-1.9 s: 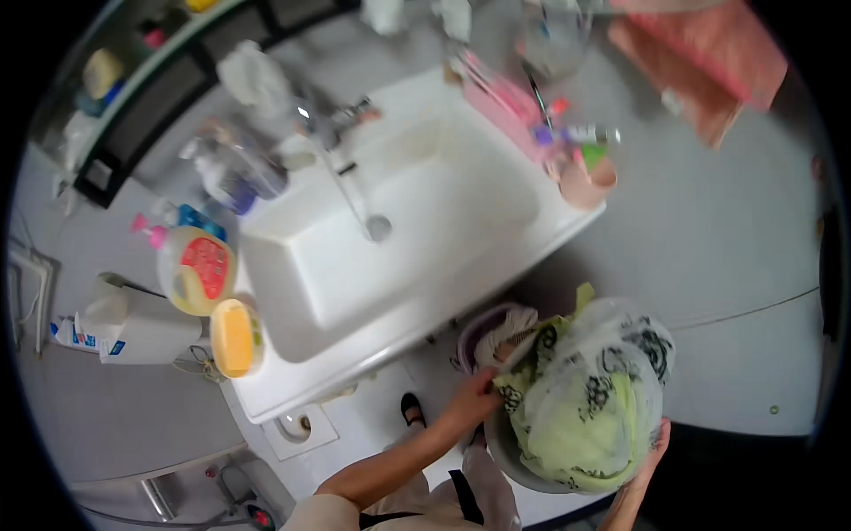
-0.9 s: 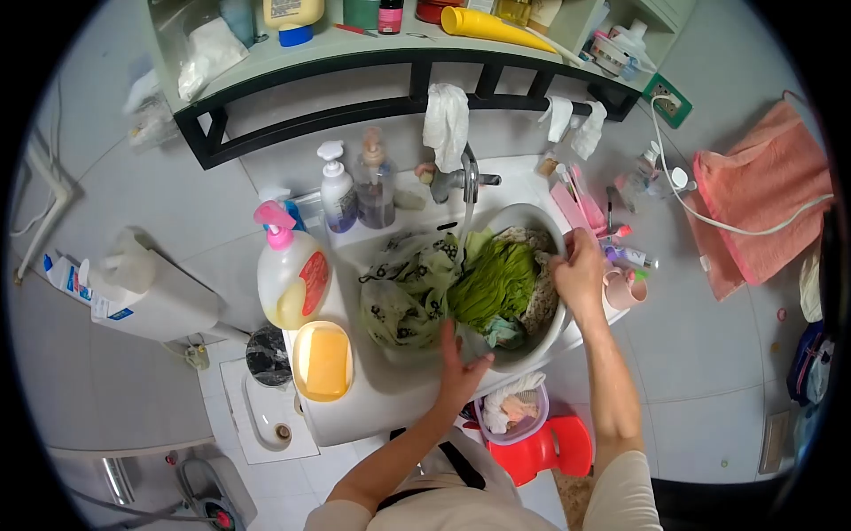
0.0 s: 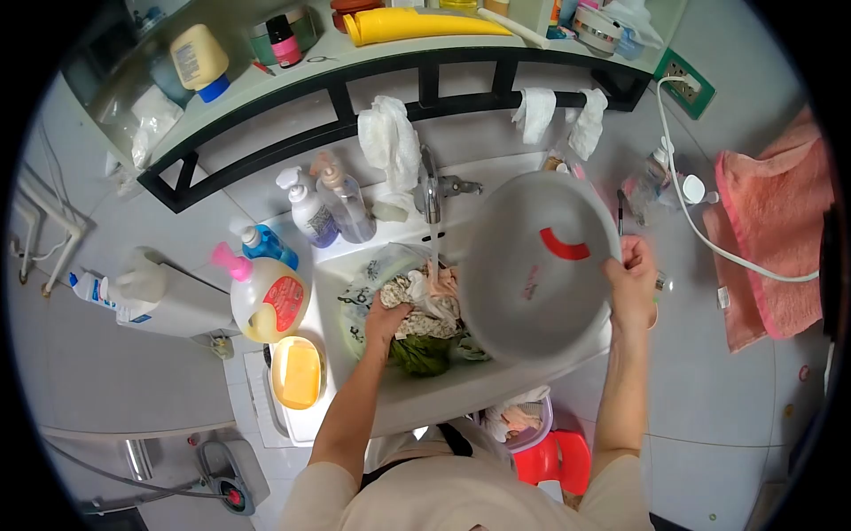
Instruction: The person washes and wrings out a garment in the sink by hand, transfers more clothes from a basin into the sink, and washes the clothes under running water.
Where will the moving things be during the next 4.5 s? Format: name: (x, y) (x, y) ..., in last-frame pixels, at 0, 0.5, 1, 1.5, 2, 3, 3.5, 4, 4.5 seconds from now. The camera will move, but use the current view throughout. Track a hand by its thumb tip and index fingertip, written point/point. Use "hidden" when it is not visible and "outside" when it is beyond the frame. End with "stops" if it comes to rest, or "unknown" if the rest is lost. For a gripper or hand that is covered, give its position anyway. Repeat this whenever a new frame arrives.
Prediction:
gray plastic basin: (539, 267) (447, 296) (489, 286) (521, 292) (494, 292) (434, 303) (472, 303) (560, 346) (543, 490)
beige speckled garment: (420, 305) (373, 335) (390, 313) (406, 315) (406, 324) (406, 320) (406, 318) (410, 310) (412, 307)
left hand: (408, 304)/(390, 288) (380, 301)/(372, 302) (377, 304)/(376, 305) (380, 303)/(368, 312) (383, 308)/(373, 311) (385, 313)/(387, 305) (382, 314)/(379, 316) (385, 311)/(382, 307) (367, 306)/(373, 302)
right hand: (607, 263)/(615, 246) (504, 329)/(516, 317) (550, 313)/(565, 292) (585, 290)/(590, 259) (525, 283)/(513, 245) (507, 316)/(514, 288) (513, 300)/(501, 263) (609, 400)/(637, 376) outside

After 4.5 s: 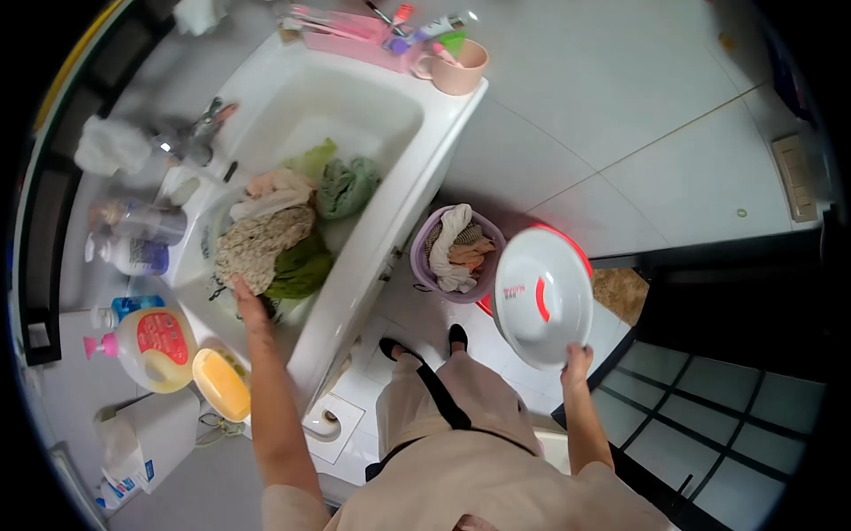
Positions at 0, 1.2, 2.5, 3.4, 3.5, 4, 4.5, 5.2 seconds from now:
gray plastic basin: (543, 297) (512, 279) stops
beige speckled garment: (259, 243) (289, 213) (291, 211) (319, 152) stops
small peach garment: (277, 183) (277, 183) (277, 183) (247, 150) (247, 154) (272, 204) (305, 154) (282, 164)
left hand: (232, 278)/(242, 272) (253, 252)/(252, 263) (247, 231)/(246, 240) (264, 183)/(248, 178) (250, 173)/(245, 171) (255, 188)/(249, 191) (304, 155)/(297, 157) (293, 154)/(287, 157)
right hand: (569, 346)/(576, 340) (455, 235)/(451, 227) (305, 168)/(304, 150) (232, 138)/(235, 140) (226, 125)/(227, 126) (258, 188)/(257, 190) (295, 154)/(285, 160) (283, 150)/(277, 160)

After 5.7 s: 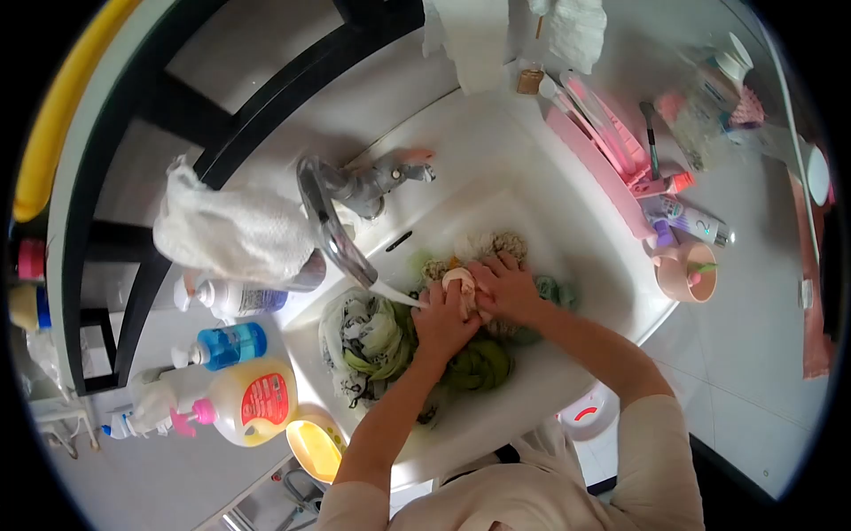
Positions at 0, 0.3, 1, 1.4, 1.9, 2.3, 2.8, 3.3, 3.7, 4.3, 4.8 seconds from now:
pale green garment with black print: (366, 339) (366, 339) (366, 339) (366, 339) (386, 325) (401, 331) (390, 392) (401, 354) (439, 393) stops
beige speckled garment: (499, 252) (499, 252) (499, 252) (499, 252) (499, 252) (499, 252) (499, 252) (499, 252) (499, 252) (504, 281) (490, 268)
mint green cloth: (553, 295) (553, 295) (553, 295) (553, 295) (553, 295) (553, 295) (553, 295) (553, 295) (553, 295) (553, 295) (517, 275)
small peach garment: (460, 288) (450, 267) (453, 317) (442, 342) (430, 319) (438, 324) (449, 330) (433, 280) (435, 283) (557, 257) (544, 261)
left hand: (472, 311)/(458, 283) (456, 277)/(440, 259) (421, 333)/(417, 325) (409, 355)/(388, 341) (439, 333)/(407, 300) (428, 286)/(412, 280) (412, 352)/(387, 337) (432, 275)/(421, 261) (419, 287)/(408, 290) (509, 336)/(499, 281) (492, 284)/(477, 262)
right hand: (483, 295)/(478, 272) (457, 256)/(461, 247) (491, 272)/(475, 272) (472, 309)/(472, 297) (433, 306)/(425, 277) (425, 264)/(429, 255) (450, 300)/(452, 259) (439, 251)/(444, 247) (445, 250)/(452, 251) (596, 233)/(580, 234) (577, 238)/(565, 247)

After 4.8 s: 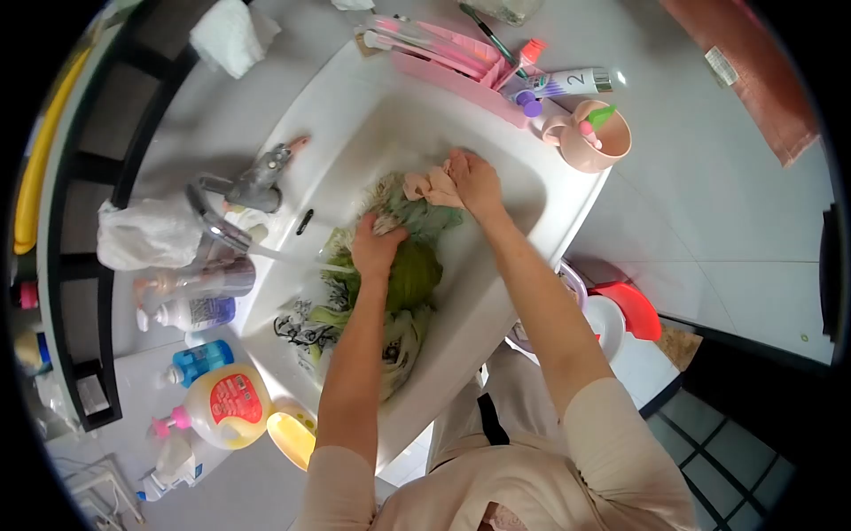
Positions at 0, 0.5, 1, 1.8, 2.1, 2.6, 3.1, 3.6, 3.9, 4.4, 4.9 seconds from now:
olive green garment: (410, 275) (330, 397) (314, 374) stops
beige speckled garment: (382, 212) (273, 347) (284, 336) (301, 320) stops
mint green cloth: (419, 212) (275, 339) (312, 300) (316, 284) stops
small peach garment: (432, 187) (387, 231) (382, 232) (409, 215) (382, 231) (382, 240) (368, 235) (374, 221) (383, 224) (392, 225) (372, 227)
left hand: (400, 230)/(380, 215) (272, 356)/(254, 334) (306, 306)/(279, 298) (396, 202)/(387, 199) (344, 221)/(340, 220) (323, 241)/(327, 242) (330, 206)/(333, 202) (352, 247)/(344, 239) (401, 229)/(393, 223) (382, 213)/(370, 207) (342, 218)/(347, 227)
right hand: (453, 151)/(453, 167) (384, 216)/(387, 213) (402, 217)/(417, 223) (394, 183)/(390, 193) (393, 202)/(396, 205) (389, 201)/(396, 204) (360, 197)/(360, 169) (388, 206)/(390, 199) (386, 219)/(375, 208) (392, 204)/(389, 208) (383, 202)/(385, 209)

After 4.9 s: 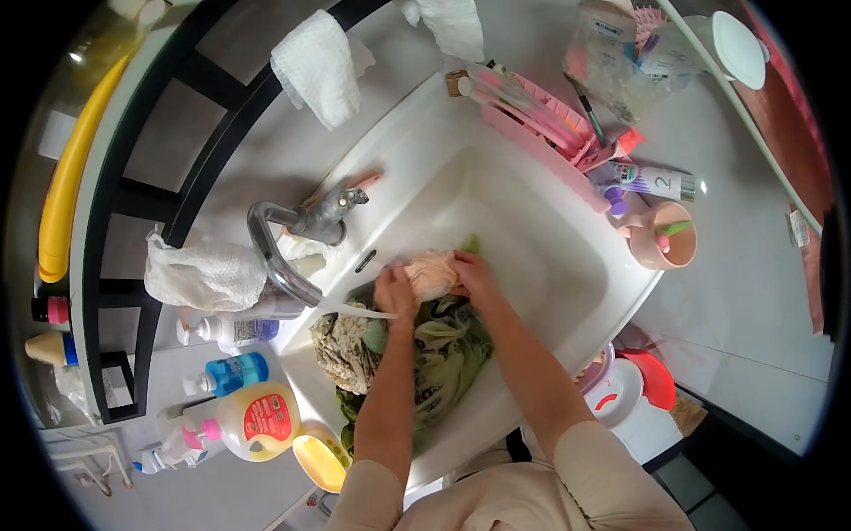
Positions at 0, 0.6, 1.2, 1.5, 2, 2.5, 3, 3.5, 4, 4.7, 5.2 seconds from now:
small peach garment: (431, 275) (446, 268) (433, 261) (429, 261) (437, 288) (396, 346) (417, 341) (383, 352) (400, 327) (406, 326) (384, 319)
left hand: (403, 261)/(405, 269) (421, 251)/(420, 258) (430, 277)/(413, 268) (430, 268)/(420, 266) (413, 296)/(405, 288) (319, 326)/(309, 321) (364, 337)/(360, 329) (335, 343)/(332, 332) (381, 329)/(403, 323) (409, 330)/(411, 308) (363, 313)/(369, 302)
right hand: (447, 253)/(446, 259) (453, 247)/(449, 249) (443, 258)/(442, 232) (435, 260)/(428, 245) (452, 278)/(461, 262) (425, 315)/(423, 293) (432, 339)/(440, 318) (381, 298)/(384, 290) (401, 342)/(398, 321) (374, 296)/(372, 286) (372, 290)/(371, 276)

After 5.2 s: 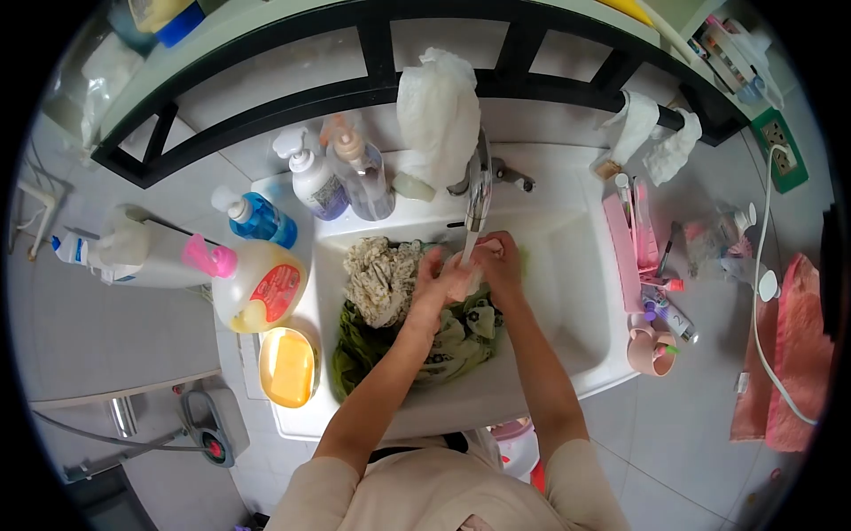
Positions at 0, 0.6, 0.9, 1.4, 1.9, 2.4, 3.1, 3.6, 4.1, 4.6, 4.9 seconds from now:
small peach garment: (463, 277) (463, 304) (464, 319) (470, 282) (477, 282) (459, 288) (457, 294) (472, 293) (457, 289) (489, 269) (499, 299)
left hand: (456, 261)/(451, 256) (495, 303)/(494, 299) (486, 362)/(492, 357) (474, 254)/(456, 228) (469, 296)/(477, 286) (470, 298)/(467, 283) (463, 283)/(473, 265) (481, 275)/(470, 276) (482, 323)/(482, 317) (476, 257)/(468, 246) (498, 280)/(490, 278)
right hand: (475, 250)/(479, 240) (481, 260)/(468, 253) (435, 305)/(427, 308) (476, 265)/(465, 266) (477, 267)/(483, 233) (447, 261)/(450, 254) (459, 301)/(456, 284) (480, 266)/(472, 257) (452, 290)/(445, 291) (511, 266)/(511, 265) (506, 271)/(506, 266)

